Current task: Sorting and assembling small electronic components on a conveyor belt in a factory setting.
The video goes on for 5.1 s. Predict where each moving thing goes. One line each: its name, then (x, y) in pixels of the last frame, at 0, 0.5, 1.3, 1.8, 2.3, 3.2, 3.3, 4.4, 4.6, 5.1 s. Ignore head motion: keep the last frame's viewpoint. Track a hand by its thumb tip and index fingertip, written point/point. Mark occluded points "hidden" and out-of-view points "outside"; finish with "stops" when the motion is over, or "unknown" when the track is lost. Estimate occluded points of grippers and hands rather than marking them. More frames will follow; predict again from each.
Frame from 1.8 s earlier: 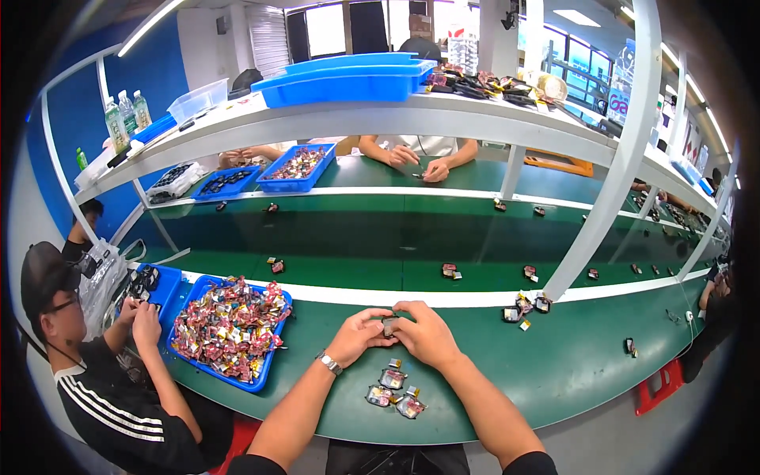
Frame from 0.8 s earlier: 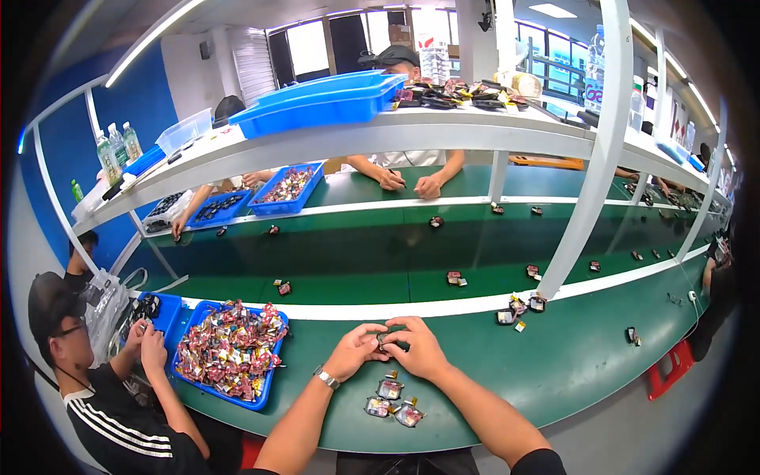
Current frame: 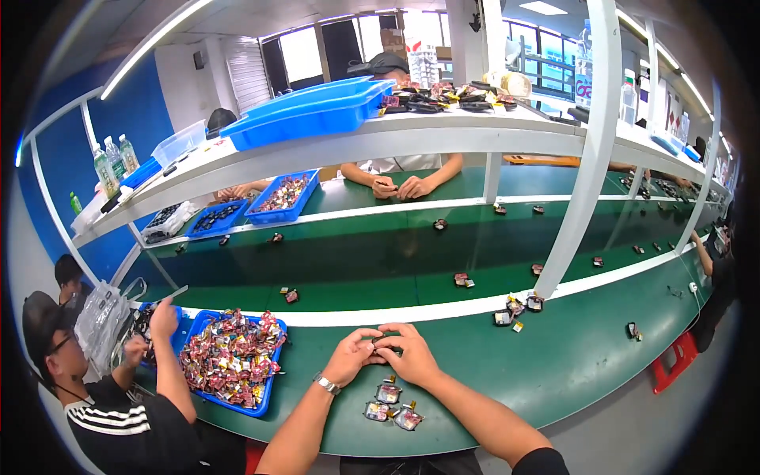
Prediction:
small black electronic module with red circuit board: (379, 348) (382, 346) (386, 342) (388, 342) (388, 345) (426, 287) stops
small black electronic module with red circuit board: (291, 296) (291, 296) (291, 296) (291, 296) (291, 296) (291, 296) (291, 296) (373, 348) stops
left hand: (372, 344)/(379, 334) (372, 342)/(377, 332) (375, 340)/(382, 330) (377, 340)/(383, 331) (378, 340)/(384, 333) (348, 321)/(350, 320) (348, 321)/(350, 320) (371, 339)/(379, 327) (372, 342)/(381, 331) (376, 343)/(384, 331)
right hand: (381, 352)/(378, 345) (384, 349)/(380, 343) (385, 346)/(382, 338) (386, 344)/(384, 337) (386, 343)/(384, 333) (363, 289)/(371, 275) (350, 294)/(363, 277) (386, 347)/(383, 336) (385, 348)/(385, 339) (389, 357)/(390, 350)

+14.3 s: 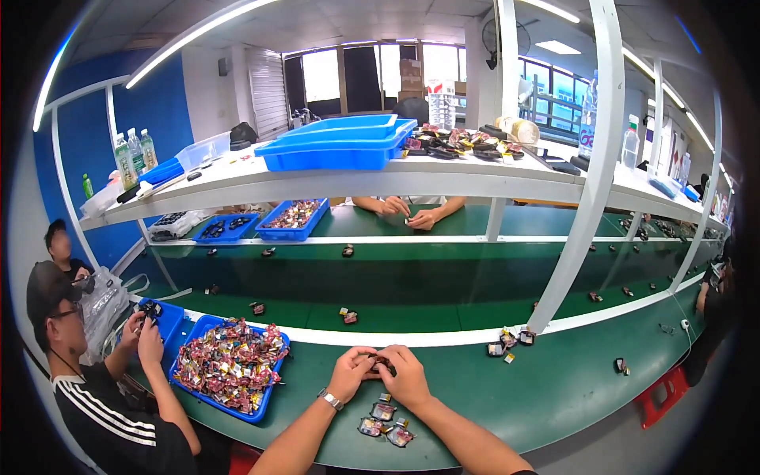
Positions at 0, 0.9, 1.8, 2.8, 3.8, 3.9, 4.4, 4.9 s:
small black electronic module with red circuit board: (380, 363) (379, 364) (443, 351) (483, 349) stops
small black electronic module with red circuit board: (349, 317) (349, 317) (349, 317) (349, 317) (359, 374) (361, 376) (372, 374) (373, 373)
left hand: (371, 358)/(375, 352) (373, 365)/(377, 354) (374, 364)/(377, 351) (355, 352)/(360, 350) (371, 352)/(384, 354) (375, 360)/(387, 360) (380, 367)/(385, 355) (381, 373)/(389, 357)
right hand: (381, 364)/(382, 355) (380, 364)/(382, 361) (444, 347)/(451, 342) (426, 342)/(434, 328) (392, 377)/(385, 354) (391, 379)/(381, 358) (394, 378)/(388, 367) (390, 373)/(389, 367)

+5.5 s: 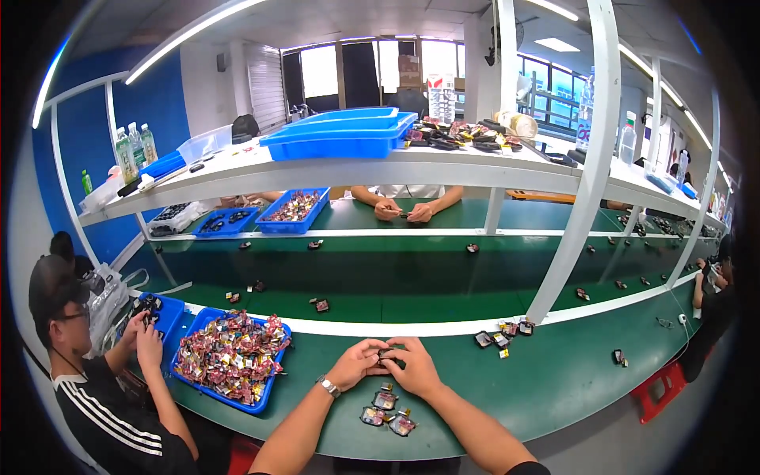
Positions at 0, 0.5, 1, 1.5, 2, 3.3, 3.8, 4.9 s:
small black electronic module with red circuit board: (386, 356) (384, 357) (387, 353) (386, 351) (382, 353) (383, 348) (393, 296) (444, 303)
small black electronic module with red circuit board: (321, 305) (321, 305) (321, 305) (321, 305) (321, 305) (321, 305) (321, 305) (373, 357)
left hand: (378, 355)/(385, 347) (377, 354)/(384, 348) (377, 354)/(383, 345) (376, 352)/(380, 342) (379, 351)/(384, 342) (378, 345)/(382, 337) (357, 334)/(360, 330) (374, 350)/(381, 339)
right hand: (388, 362)/(386, 357) (386, 363)/(382, 355) (386, 361)/(382, 354) (385, 362)/(381, 352) (389, 354)/(389, 349) (397, 342)/(398, 336) (402, 295)/(414, 289) (390, 359)/(384, 349)

